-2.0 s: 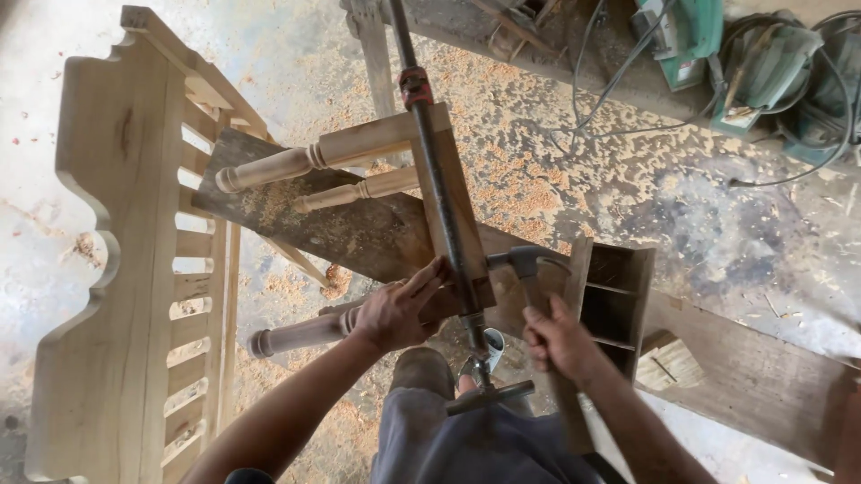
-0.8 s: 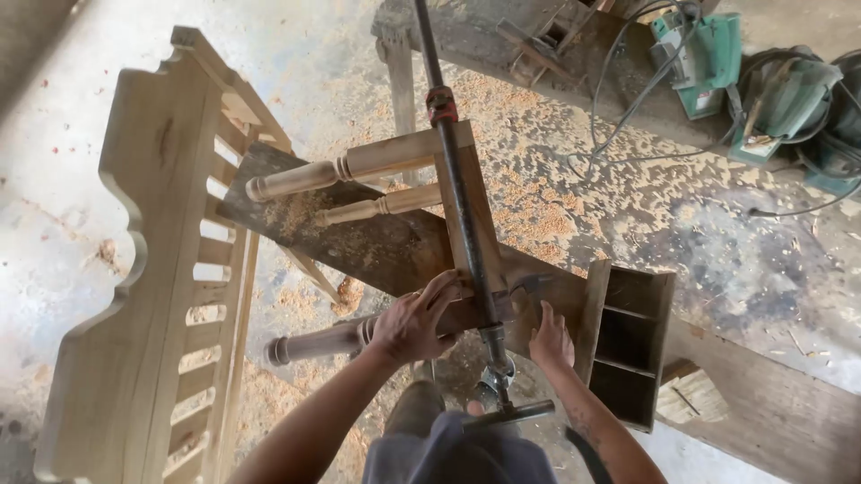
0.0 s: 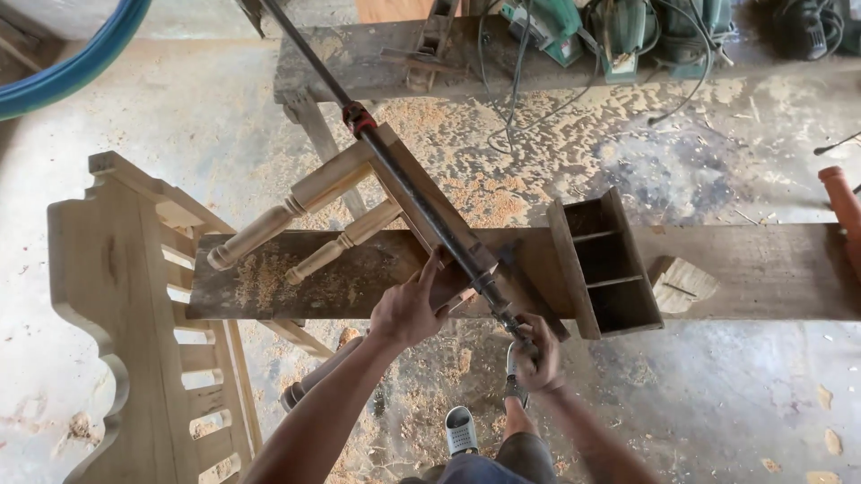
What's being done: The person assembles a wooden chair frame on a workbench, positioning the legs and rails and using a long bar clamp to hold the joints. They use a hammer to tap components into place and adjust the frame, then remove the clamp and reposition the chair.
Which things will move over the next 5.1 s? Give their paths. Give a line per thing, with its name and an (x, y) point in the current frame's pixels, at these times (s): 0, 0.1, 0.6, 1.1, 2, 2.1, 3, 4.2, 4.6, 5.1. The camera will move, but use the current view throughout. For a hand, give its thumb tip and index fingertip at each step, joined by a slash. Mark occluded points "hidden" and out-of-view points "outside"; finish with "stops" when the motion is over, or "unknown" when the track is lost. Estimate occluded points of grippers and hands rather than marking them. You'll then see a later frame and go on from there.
wooden chair frame with turned legs: (410, 215) (413, 222) (418, 217) (410, 216) (415, 214) (414, 218) (420, 227) (406, 232) (430, 214) (419, 240)
long bar clamp with red jaw: (404, 181) (407, 189) (410, 184) (410, 185) (418, 179) (420, 183) (401, 189) (389, 202) (410, 189) (392, 215)
left hand: (444, 316)/(433, 246) (447, 317)/(436, 247) (455, 302)/(437, 239) (454, 308)/(436, 244) (457, 318)/(444, 250) (457, 318)/(444, 251) (488, 365)/(475, 308) (561, 371)/(541, 374) (569, 355)/(551, 353) (572, 402)/(562, 414)
right hand: (498, 353)/(517, 320) (504, 335)/(514, 317) (551, 323)/(558, 321) (522, 398)/(516, 342) (551, 336)/(554, 322) (546, 355)/(551, 344) (510, 378)/(528, 364) (498, 386)/(489, 366) (601, 253)/(604, 248) (581, 230)/(571, 214)

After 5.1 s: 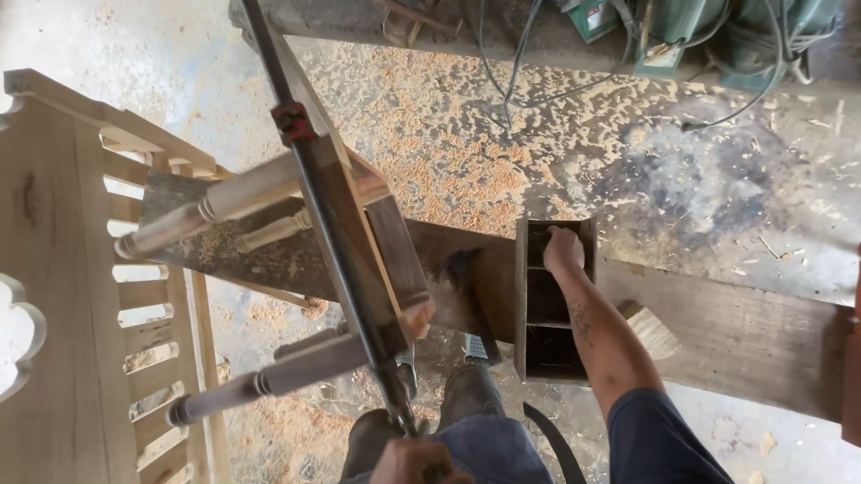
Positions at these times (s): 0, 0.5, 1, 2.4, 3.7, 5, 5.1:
wooden chair frame with turned legs: (350, 249) (371, 261) (349, 273) (367, 282) stops
long bar clamp with red jaw: (323, 215) (347, 238) (339, 249) (358, 218) (358, 204) (363, 202) (364, 209)
claw hammer: (475, 298) (475, 298) (475, 298) (487, 291) (336, 233) (361, 212) (350, 219)
left hand: (457, 469)/(445, 476) (474, 472)/(469, 476) (472, 457)/(464, 436) (326, 183)/(326, 176) (336, 188)/(341, 186) (350, 222)/(317, 180) (347, 223)/(317, 181)
right hand: (554, 249)/(550, 228) (547, 231)/(541, 220) (509, 271)/(514, 269) (491, 330)/(499, 312) (352, 251)/(378, 249) (364, 248)/(386, 247) (368, 245)/(391, 248)

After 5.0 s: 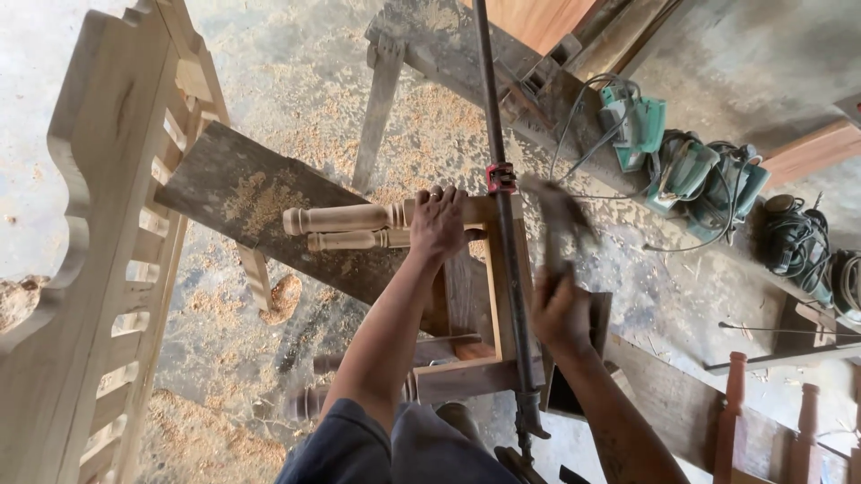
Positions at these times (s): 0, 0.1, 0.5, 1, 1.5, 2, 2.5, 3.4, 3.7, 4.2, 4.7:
claw hammer: (557, 242) (522, 241) (522, 250) (526, 238) (539, 244) (551, 232) (524, 270) (485, 243) (482, 238) (466, 240) (470, 235)
left hand: (491, 241)/(460, 194) (492, 241)/(461, 195) (492, 242)/(459, 192) (490, 246)/(459, 203) (488, 245)/(458, 203) (493, 242)/(460, 200) (484, 224)/(472, 193) (457, 194)/(454, 198) (473, 183)/(463, 187) (484, 183)/(470, 188) (478, 177)/(468, 177)
right hand: (538, 269)/(544, 273) (524, 267)/(537, 274) (530, 272)/(543, 275) (528, 271)/(541, 274) (531, 279)/(533, 294) (534, 270)/(542, 284) (512, 299)/(509, 312) (481, 273)/(497, 266) (472, 272)/(473, 268) (445, 264)/(450, 263) (449, 263)/(455, 259)

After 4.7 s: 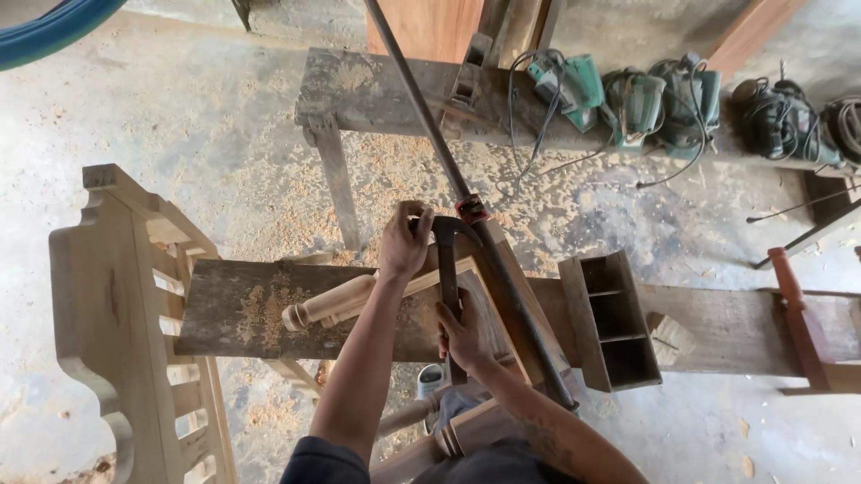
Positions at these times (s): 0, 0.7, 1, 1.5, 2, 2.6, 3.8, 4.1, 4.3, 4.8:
wooden chair frame with turned legs: (484, 316) (488, 325) (488, 326) (488, 325) (488, 325) (493, 335) (492, 333) (489, 324) (491, 337) (492, 335)
long bar clamp with red jaw: (484, 235) (490, 257) (491, 257) (490, 260) (493, 266) (493, 268) (495, 274) (490, 261) (497, 278) (495, 275)
claw hammer: (447, 269) (512, 277) (544, 267) (526, 273) (512, 274) (523, 271) (517, 277) (548, 262) (516, 277) (518, 280)
left hand: (431, 212)/(423, 213) (419, 248)/(408, 273) (417, 248)/(409, 270) (415, 249)/(407, 272) (418, 252)/(410, 272) (420, 256)/(411, 274) (424, 257)/(414, 276) (424, 260)/(415, 280) (423, 255)/(413, 275) (420, 256)/(411, 273)
right hand: (437, 305)/(442, 295) (524, 305)/(531, 296) (539, 302)/(547, 305) (537, 302)/(545, 296) (531, 302)/(541, 292) (534, 301)/(543, 290) (537, 302)/(549, 293) (546, 297)/(559, 291) (535, 304)/(550, 298) (533, 309)/(545, 302)

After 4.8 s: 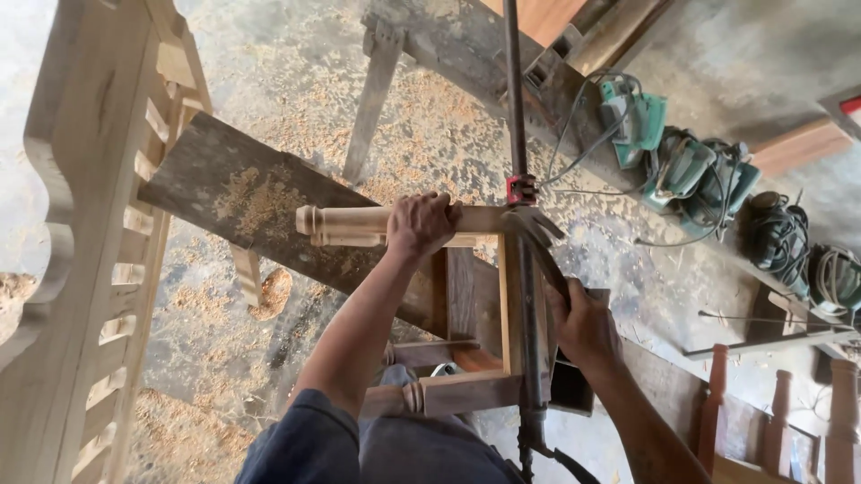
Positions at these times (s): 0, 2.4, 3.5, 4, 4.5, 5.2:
wooden chair frame with turned legs: (495, 300) (498, 270) (498, 270) (498, 270) (498, 270) (488, 300)
long bar clamp with red jaw: (525, 245) (484, 197) (484, 197) (484, 197) (484, 197) (482, 236)
claw hammer: (546, 258) hidden hidden hidden (570, 378) (576, 241)
left hand: (458, 198)/(439, 212) (544, 269)/(545, 269) (550, 279)/(553, 277) (544, 270)/(541, 271) (561, 208)/(558, 204) (502, 202)/(502, 193)

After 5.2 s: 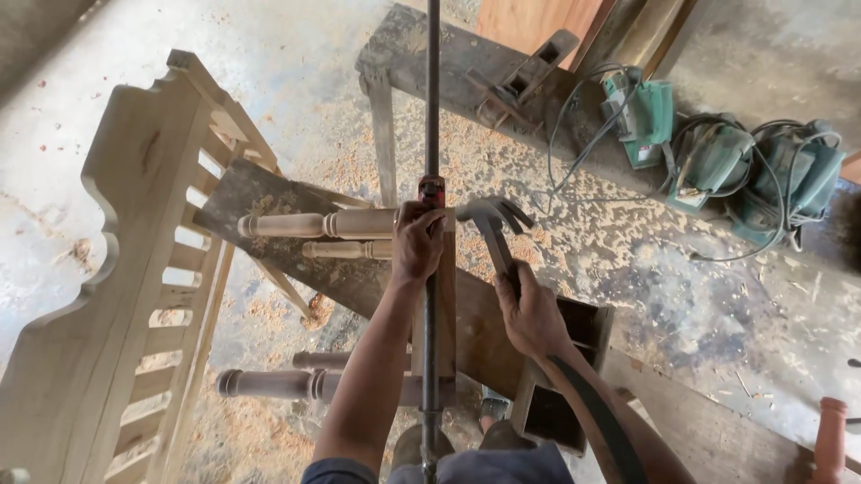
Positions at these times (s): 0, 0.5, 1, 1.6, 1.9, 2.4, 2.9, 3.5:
long bar clamp with red jaw: (432, 249) (432, 247) (428, 235) (436, 225) stops
claw hammer: (498, 245) (483, 235) (487, 222) (521, 215) (525, 212) (480, 239) (492, 231) (479, 232)
left hand: (443, 216)/(442, 208) (445, 219)/(444, 210) (442, 220)/(440, 211) (417, 220)/(421, 200) stops
right hand: (497, 276)/(503, 271) (486, 265)/(493, 252) (493, 253)/(499, 249) (506, 250)/(515, 244) (510, 253)/(523, 252) (484, 270)/(493, 269) (495, 261)/(506, 261) (484, 263)/(498, 261)

